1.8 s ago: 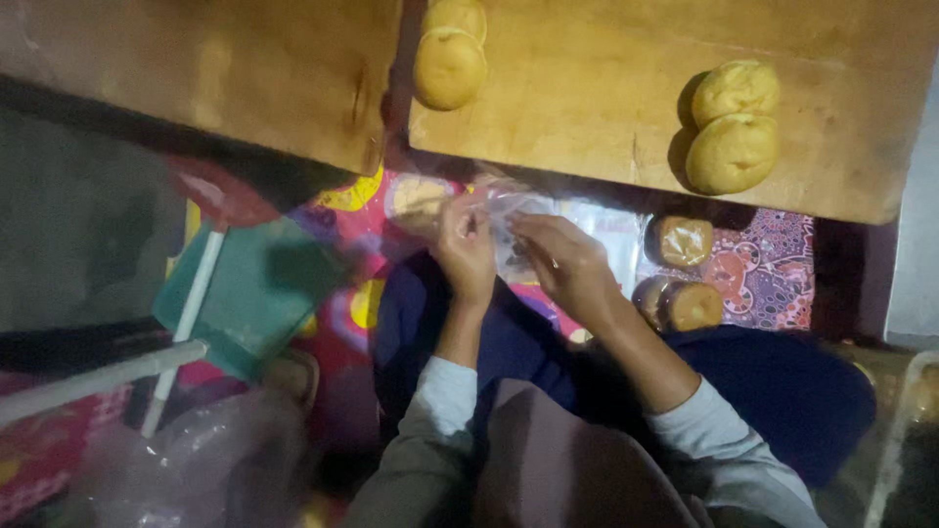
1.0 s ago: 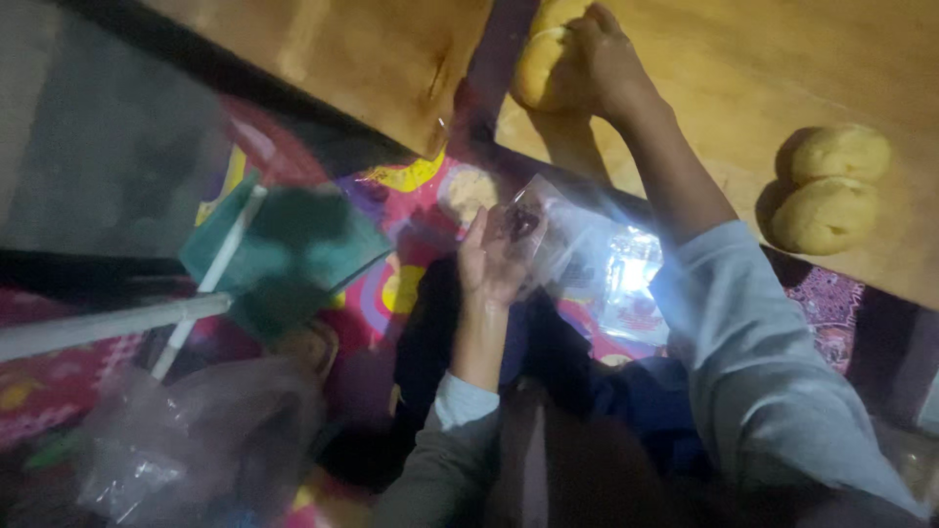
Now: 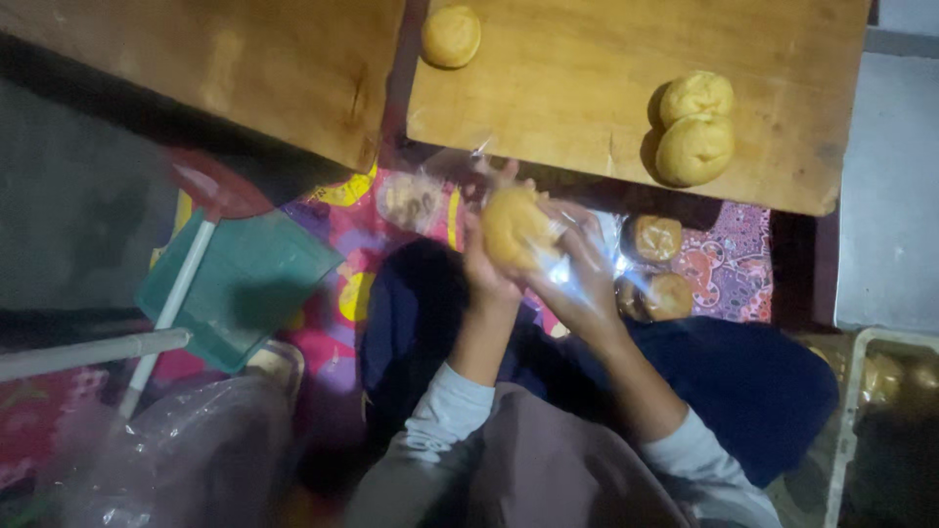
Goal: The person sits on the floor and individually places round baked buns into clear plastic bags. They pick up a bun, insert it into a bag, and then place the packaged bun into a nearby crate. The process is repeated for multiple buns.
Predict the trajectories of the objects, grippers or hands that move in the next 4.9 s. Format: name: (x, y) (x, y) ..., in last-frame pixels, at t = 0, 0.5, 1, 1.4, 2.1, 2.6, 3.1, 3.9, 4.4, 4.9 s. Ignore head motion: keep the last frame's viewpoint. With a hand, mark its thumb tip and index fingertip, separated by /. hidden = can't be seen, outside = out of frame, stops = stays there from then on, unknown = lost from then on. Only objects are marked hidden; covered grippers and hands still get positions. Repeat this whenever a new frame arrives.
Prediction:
round golden bun: (516, 230) (526, 189) (460, 300) (437, 355) (460, 354) (432, 310) (569, 274) (706, 259) stops
clear printed plastic bag: (506, 213) (522, 179) (462, 297) (439, 353) (460, 356) (432, 310) (569, 274) (706, 259) stops
clear printed plastic bag: hidden hidden hidden hidden hidden hidden hidden (484, 208) (497, 240) (510, 218)
left hand: (472, 217)/(505, 175) (546, 245)/(532, 232) (444, 318)/(446, 306) (412, 325)/(411, 315) (405, 333)/(404, 315) (409, 338)/(414, 351) (415, 230)/(410, 232) (456, 226)/(451, 236) (486, 231)/(480, 231) (501, 205)/(496, 199)
right hand: (517, 266)/(542, 199) (525, 227)/(551, 170) (473, 317)/(472, 293) (440, 342)/(431, 327) (472, 343)/(456, 326) (473, 305)/(479, 318) (586, 259)/(586, 250) (484, 220)/(488, 209) (532, 240)/(519, 220) (676, 160)/(673, 149)

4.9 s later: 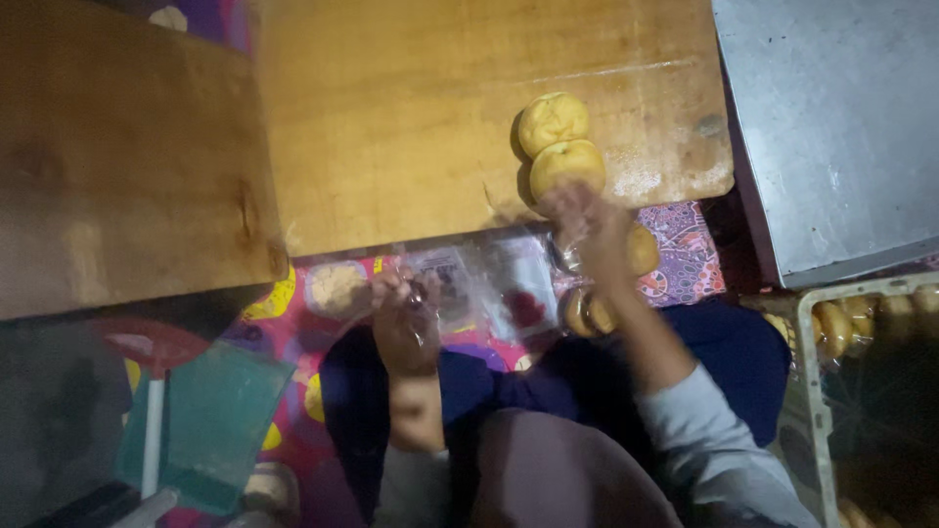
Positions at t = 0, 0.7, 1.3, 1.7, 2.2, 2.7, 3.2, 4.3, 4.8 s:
round golden bun: (566, 172) (571, 233) (570, 389) (471, 349) (443, 317) (355, 428) (371, 497) (379, 487) (389, 447)
clear printed plastic bag: (415, 301) (438, 295) (441, 309) (442, 332) (436, 312) (353, 427) (367, 490) (379, 490) (389, 448)
left hand: (401, 291)/(393, 287) (459, 283)/(451, 279) (410, 287)/(425, 271) (389, 332)/(426, 290) (462, 368)/(450, 365) (384, 449)/(379, 434) (334, 462)/(338, 453) (334, 487)/(348, 467) (355, 462)/(363, 476)
right hand: (553, 199)/(551, 183) (557, 256)/(578, 199) (594, 437)/(573, 326) (477, 404)/(495, 336) (469, 356)/(470, 308) (393, 445)/(377, 408) (366, 493)/(355, 478) (380, 462)/(366, 459) (413, 423)/(425, 427)

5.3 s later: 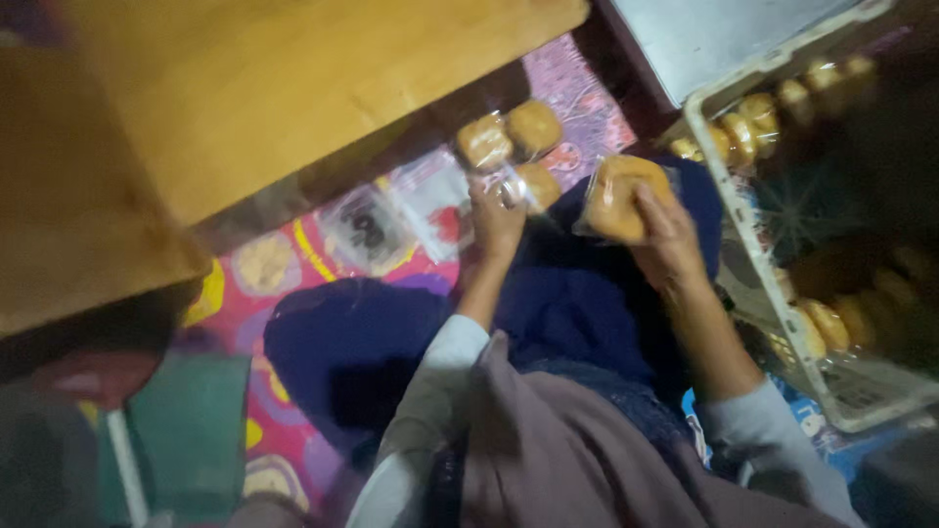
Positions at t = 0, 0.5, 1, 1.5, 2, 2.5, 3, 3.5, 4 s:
round golden bun: (533, 128) (533, 128) (533, 128) (533, 128) (533, 128) (546, 136) (546, 141) (623, 186) (829, 288)
clear printed plastic bag: (533, 128) (533, 128) (533, 128) (533, 128) (533, 128) (546, 136) (542, 141) (623, 186) (829, 288)
round golden bun: (624, 198) (619, 215) (631, 234) (805, 292) (773, 285) stops
clear printed plastic bag: (624, 198) (619, 215) (631, 234) (805, 292) (773, 285) stops
plastic-wrapped bun: (534, 186) (554, 194) (618, 212) (788, 299) (753, 296) stops
plastic-wrapped bun: (515, 202) (515, 202) (515, 202) (515, 202) (519, 200) (488, 151) (476, 154) (598, 159) (812, 280)
plastic-wrapped bun: (486, 142) (486, 142) (486, 142) (486, 142) (486, 142) (490, 153) (480, 155) (603, 147) (820, 280)
left hand: (521, 193)/(484, 181) (557, 198)/(538, 180) (620, 201)/(624, 185) (517, 186)/(513, 178) (532, 197)/(510, 180) (486, 143)/(450, 141) (483, 156)/(462, 141) (579, 146)/(580, 135) outside
right hand: (646, 192)/(627, 180) (659, 198)/(648, 183) (700, 227)/(687, 180) (826, 302)/(864, 265) (607, 219)/(611, 185) (553, 119)/(548, 123) (556, 128)/(541, 131) (663, 173)/(634, 148) (815, 273)/(851, 265)

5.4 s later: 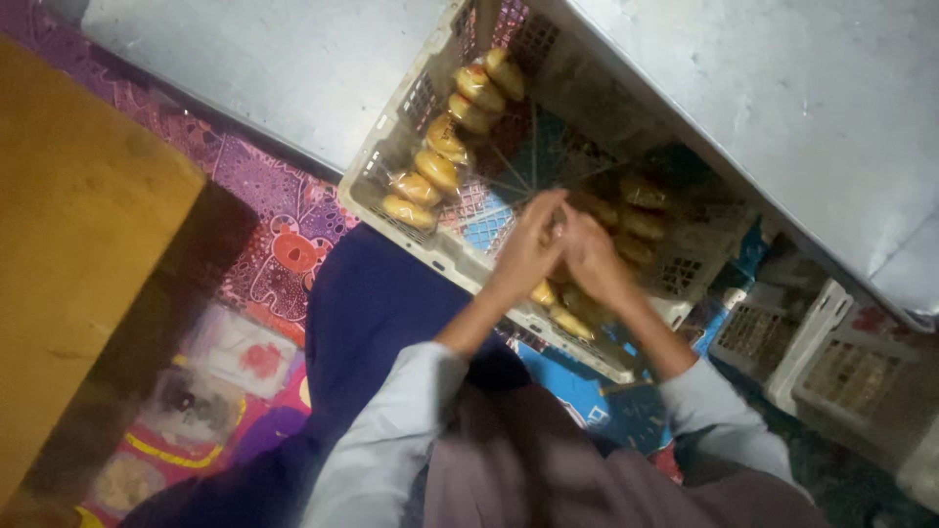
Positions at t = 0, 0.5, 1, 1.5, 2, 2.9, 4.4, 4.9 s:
light wooden board: (73, 249) (73, 249) (73, 249) (73, 249) (73, 249) (73, 249) (40, 294) outside
left hand: (572, 238)/(558, 205) (384, 324)/(390, 312) (277, 411)/(276, 399) (305, 407)/(300, 392) (311, 398)/(305, 384) (303, 386)/(307, 378) (53, 476)/(61, 486) outside
right hand: (553, 240)/(562, 206) (598, 221)/(595, 200) (609, 236)/(614, 215) (595, 241)/(605, 216) (580, 273)/(601, 237) (553, 259)/(558, 230) (223, 229)/(229, 223) (109, 527)/(90, 501)

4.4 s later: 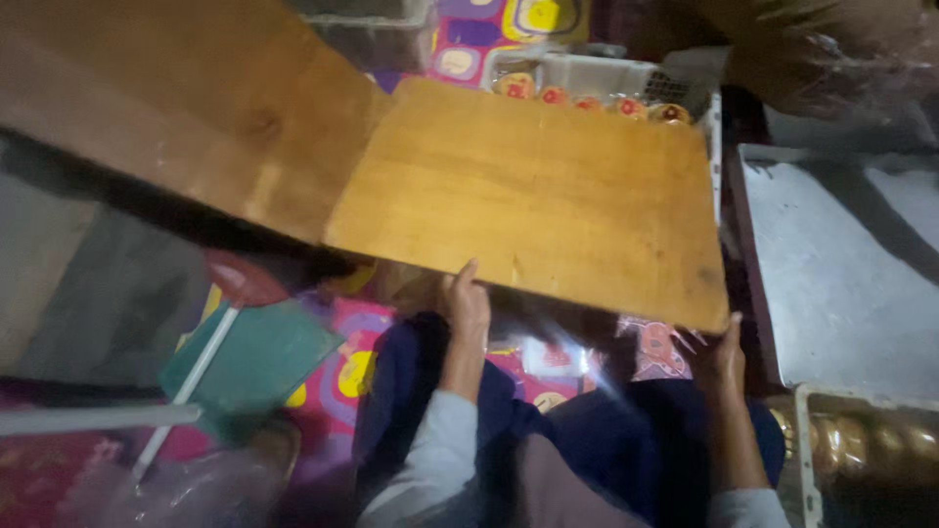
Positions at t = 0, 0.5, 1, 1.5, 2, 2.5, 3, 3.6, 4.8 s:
light wooden board: (536, 198) (217, 228) (224, 171) (229, 180) (216, 193) (265, 183) stops
empty clear plastic wrapper: hidden (503, 303) (503, 303) (503, 303) (459, 247) (506, 254) (595, 321) (606, 327) (632, 325)
left hand: (470, 266)/(461, 272) (131, 343)/(127, 316) (168, 209)/(164, 196) (186, 197)/(148, 194) (178, 261)/(154, 263) (409, 306)/(398, 299) (483, 317)/(482, 303) (492, 346)/(488, 343) (480, 303)/(481, 284)
right hand: (729, 320)/(706, 313) (442, 316)/(445, 292) (565, 386)/(556, 372) (550, 353)/(550, 345) (482, 269)/(491, 265) (574, 280)/(577, 277) (627, 355)/(626, 346) (610, 354)/(609, 345) (507, 288)/(506, 292)

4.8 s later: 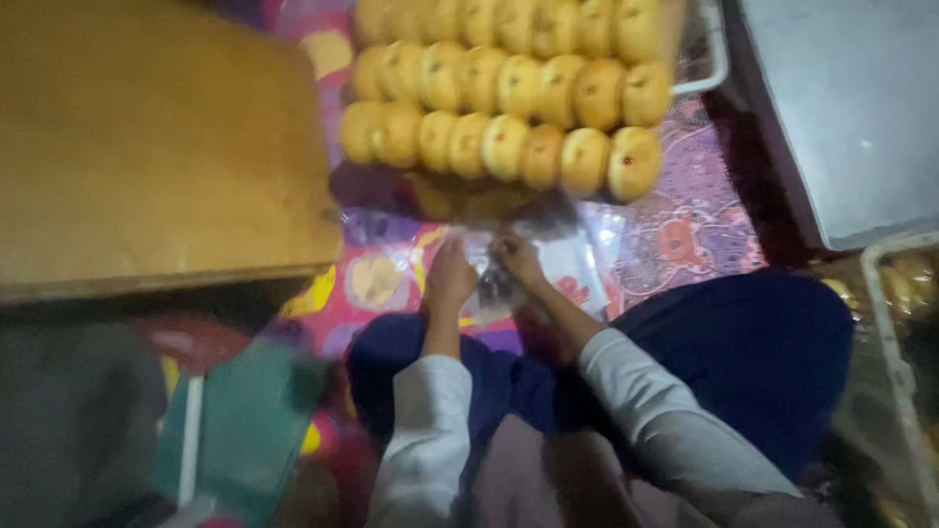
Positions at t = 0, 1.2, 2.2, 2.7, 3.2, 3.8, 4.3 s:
thin stack of black-printed bags: (489, 274) (639, 323) stops
large metal baking tray: (851, 110) outside outside outside outside outside outside
pack of red-printed bags: hidden (758, 64) (744, 78) (753, 91) stops
pack of black-printed bags: hidden hidden hidden (715, 77) (737, 120) (799, 231) (790, 277)
left hand: (463, 260)/(458, 238) (700, 177)/(696, 173) (756, 82)/(738, 44) (729, 86)/(711, 90) (803, 115)/(775, 125) (730, 251)/(762, 240) (721, 273)/(761, 282)
right hand: (487, 237)/(488, 241) (873, 142)/(827, 140) (869, 159)/(835, 154) (875, 173)/(854, 170) (892, 171)/(852, 159) (826, 222)/(815, 218) (794, 325)/(805, 300)

